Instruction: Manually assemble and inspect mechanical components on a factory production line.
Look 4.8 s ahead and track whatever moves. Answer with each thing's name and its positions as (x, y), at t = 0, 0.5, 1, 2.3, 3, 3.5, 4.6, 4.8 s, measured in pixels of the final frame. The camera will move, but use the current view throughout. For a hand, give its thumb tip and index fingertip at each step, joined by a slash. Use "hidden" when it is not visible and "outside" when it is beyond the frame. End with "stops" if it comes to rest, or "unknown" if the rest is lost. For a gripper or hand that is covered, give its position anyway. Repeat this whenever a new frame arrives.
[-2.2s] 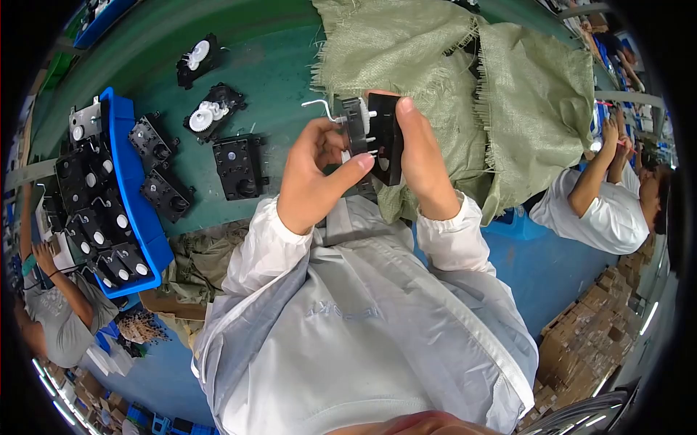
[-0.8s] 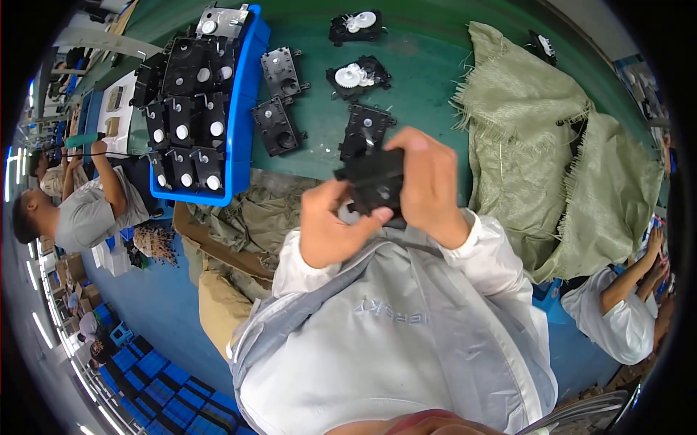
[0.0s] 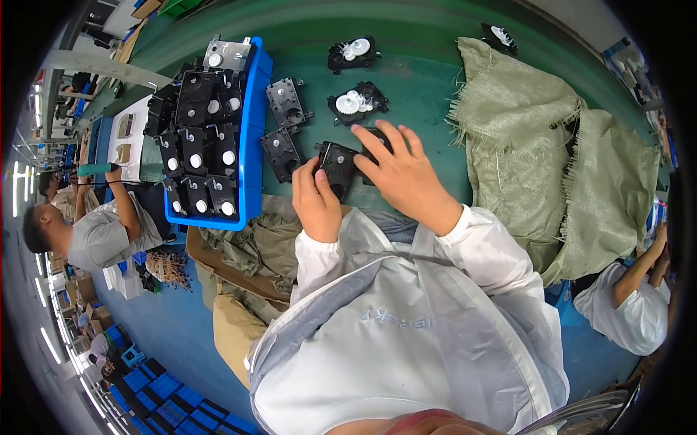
closed black gearbox: (376, 147) (398, 149) stops
black gear plate with metal crank: (500, 39) (500, 39) (500, 39) (383, 13) (447, 29) (475, 107) (462, 153) (461, 154)
black plastic cover: hidden hidden hidden hidden hidden hidden (546, 139) (547, 163)
green woven sack: (544, 163) (544, 163) (544, 163) (544, 163) (542, 168) (543, 170) (566, 180) (566, 180)
left hand: (324, 173)/(317, 159) (296, 164)/(280, 151) (285, 132)/(267, 112) (354, 29)/(349, 22) outside (432, 84)/(428, 79) (450, 106)/(452, 112) (445, 104)/(453, 112)
right hand: (376, 170)/(365, 155) (404, 193)/(397, 174) (359, 208)/(349, 189) (506, 149)/(506, 123) (546, 114)/(557, 97) (522, 79)/(525, 71) (551, 134)/(541, 117) (565, 185)/(535, 138)

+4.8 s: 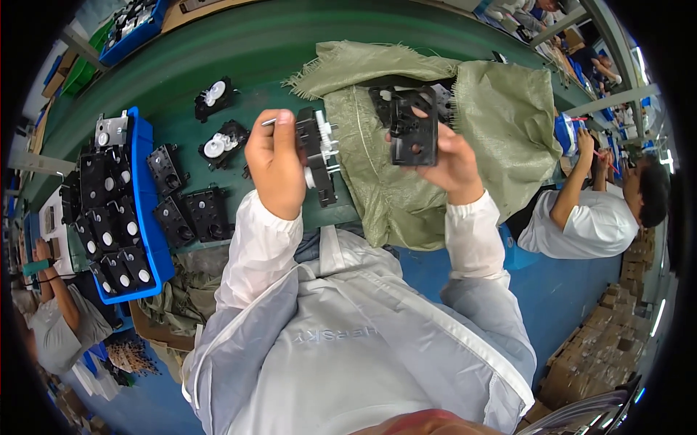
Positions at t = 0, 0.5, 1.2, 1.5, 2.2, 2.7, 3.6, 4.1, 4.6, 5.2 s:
black gear plate with metal crank: (317, 156) (296, 159) (308, 154) (308, 156) (295, 143) (234, 154) (167, 112) (173, 127) stops
black plastic cover: (414, 128) (360, 135) (336, 145) (335, 146) (310, 136) (235, 145) (168, 109) (174, 125) stops
black gear plate with metal crank: (499, 58) (499, 58) (499, 58) (499, 58) (499, 58) (499, 58) (499, 58) (499, 58) (499, 58) (322, 29)
left hand: (281, 117)/(293, 121) (267, 118)/(280, 118) (272, 115)/(287, 121) (274, 117)/(288, 123) (333, 155)/(304, 121) (290, 165)/(261, 139) (191, 209)/(183, 197) (201, 214)/(199, 204) (217, 200)/(217, 188) (285, 170)/(289, 156)
right hand: (439, 141)/(396, 111) (368, 168)/(360, 116) (345, 167)/(336, 122) (344, 166)/(334, 122) (346, 146)/(341, 94) (279, 84)/(255, 103) (162, 92)/(174, 102) (155, 115)/(161, 110) (242, 81)/(223, 53) (334, 45)/(302, 25)

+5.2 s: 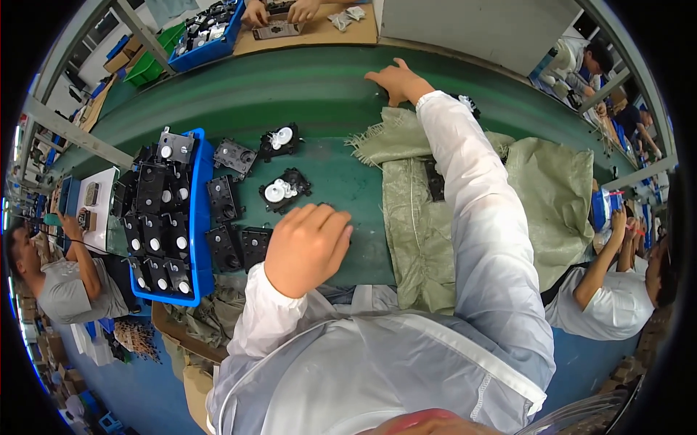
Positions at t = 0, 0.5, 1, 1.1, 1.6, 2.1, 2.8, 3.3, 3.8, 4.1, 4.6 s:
black gear plate with metal crank: (387, 96) (379, 172) (351, 194) (350, 198) (375, 219) (379, 218) (369, 211) (373, 210) (374, 205) (369, 206) (357, 210)
black plastic cover: (435, 179) (438, 177) (440, 175) (439, 176) (439, 227) (414, 215) (399, 210) (396, 209) (393, 207) (388, 208) (377, 201)
left hand: (338, 233)/(343, 221) (390, 202)/(364, 153) (370, 212)/(360, 170) (369, 213)/(359, 172) (391, 244)/(397, 196) (395, 244)/(387, 206) (380, 226)/(374, 206) (379, 221)/(371, 202) (380, 219)/(370, 202) (381, 229)/(368, 207) (375, 245)/(362, 217)
right hand: (394, 105)/(366, 79) (384, 200)/(363, 120) (442, 203)/(451, 186) (444, 202)/(449, 187) (449, 232)/(453, 223) (414, 209)/(414, 182) (411, 206)/(397, 174) (409, 204)/(398, 173) (404, 204)/(393, 174) (398, 209)/(390, 173) (404, 191)/(387, 167)

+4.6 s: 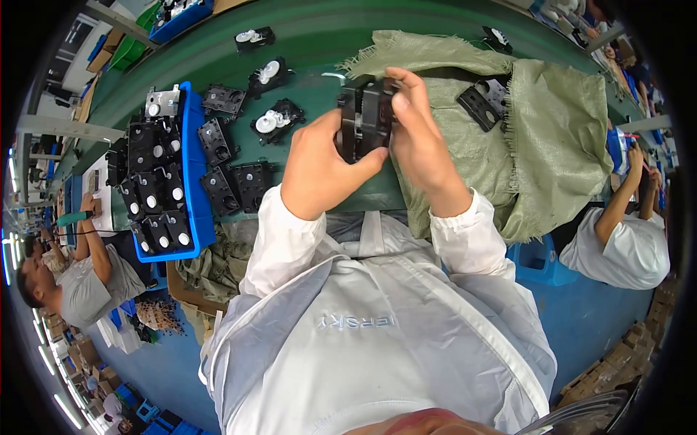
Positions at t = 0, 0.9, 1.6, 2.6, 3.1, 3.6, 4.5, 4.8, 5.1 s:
black gear plate with metal crank: (351, 120) (367, 106) (378, 109) stops
black gear plate with metal crank: (254, 39) (254, 39) (240, 15) (379, 78) (360, 66) (361, 56) (348, 87) (346, 79) (341, 87)
black plastic cover: (478, 109) (478, 109) (474, 107) (418, 76) (398, 71) (396, 72) (380, 91) (374, 81) (360, 85)
left hand: (376, 158)/(360, 132) (196, 48)/(185, 47) (211, 41)/(203, 43) (327, 33)/(345, 38) (312, 34)/(332, 38) (321, 34)/(334, 37) (330, 67)/(331, 66) (353, 76)/(342, 54) (359, 99)/(342, 68)
right hand: (401, 94)/(380, 75) (362, 78)/(369, 90) (476, 127)/(486, 105) (425, 78)/(387, 50) (408, 74)/(377, 43) (403, 74)/(376, 46) (389, 80)/(370, 63) (380, 73)/(374, 52) (380, 38)/(362, 34)

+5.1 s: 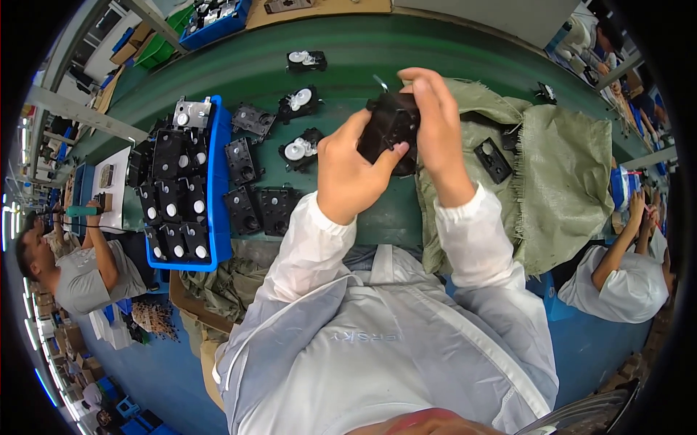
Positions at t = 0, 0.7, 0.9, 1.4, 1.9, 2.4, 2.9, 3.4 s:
black gear plate with metal crank: (384, 130) (358, 104) stops
black plastic cover: (397, 128) (359, 102) stops
black gear plate with metal crank: (306, 61) (268, 66) (291, 48) (373, 27) (398, 121) (407, 123) (407, 124) (409, 132)
black plastic cover: (492, 160) (492, 160) (492, 160) (499, 164) (440, 128) (435, 129) (434, 129) (429, 134)
left hand: (396, 143)/(384, 111) (259, 52)/(258, 49) (273, 52)/(268, 54) (343, 4)/(334, 7) (373, 70)/(388, 84) (386, 74)/(398, 88) (389, 80)/(400, 92) (393, 92)/(401, 99)
right hand: (423, 87)/(404, 79) (349, 78)/(357, 83) (466, 126)/(473, 123) (500, 171)/(517, 134) (464, 116)/(458, 67) (447, 105)/(428, 64) (444, 105)/(425, 68) (439, 98)/(408, 75)

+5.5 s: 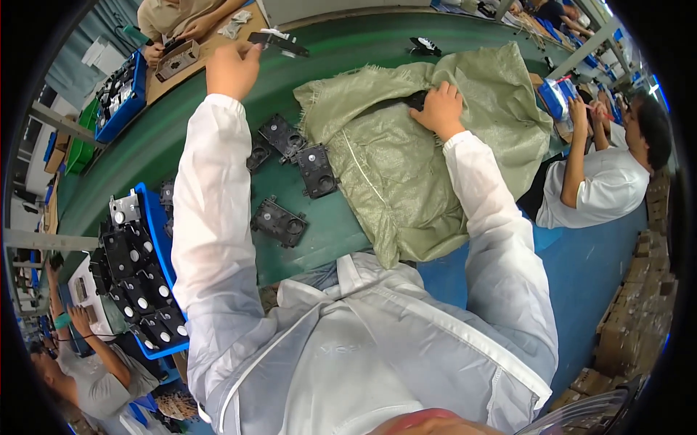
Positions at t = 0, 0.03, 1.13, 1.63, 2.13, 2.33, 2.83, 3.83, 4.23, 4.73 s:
closed black gearbox: (279, 223) (279, 223) (279, 223) (279, 223) (279, 223) (279, 223) (279, 223) (265, 218) (253, 246) (253, 246)
black gear plate with metal crank: (278, 43) (282, 44) (300, 171) (307, 180) (299, 181) (305, 182) (319, 186) (374, 200) (338, 214) (317, 232)
black plastic cover: (417, 101) (418, 101) (383, 155) (338, 161) (331, 165) (332, 166) (339, 174) (390, 197) (353, 209) (328, 225)
left hand: (254, 53)/(249, 57) (257, 52)/(252, 56) (270, 131)/(281, 135) (272, 146)/(285, 146) (265, 144)/(278, 144) (272, 149)/(286, 147) (290, 164)/(300, 166) (309, 220)/(302, 209) (350, 236)/(333, 212) (330, 250)/(310, 230)
right hand: (423, 108)/(433, 93) (425, 109)/(435, 93) (385, 165)/(379, 131) (343, 143)/(312, 127) (332, 147)/(302, 128) (332, 149)/(302, 134) (338, 165)/(313, 146) (391, 169)/(364, 158) (359, 183)/(345, 170) (327, 208)/(323, 192)

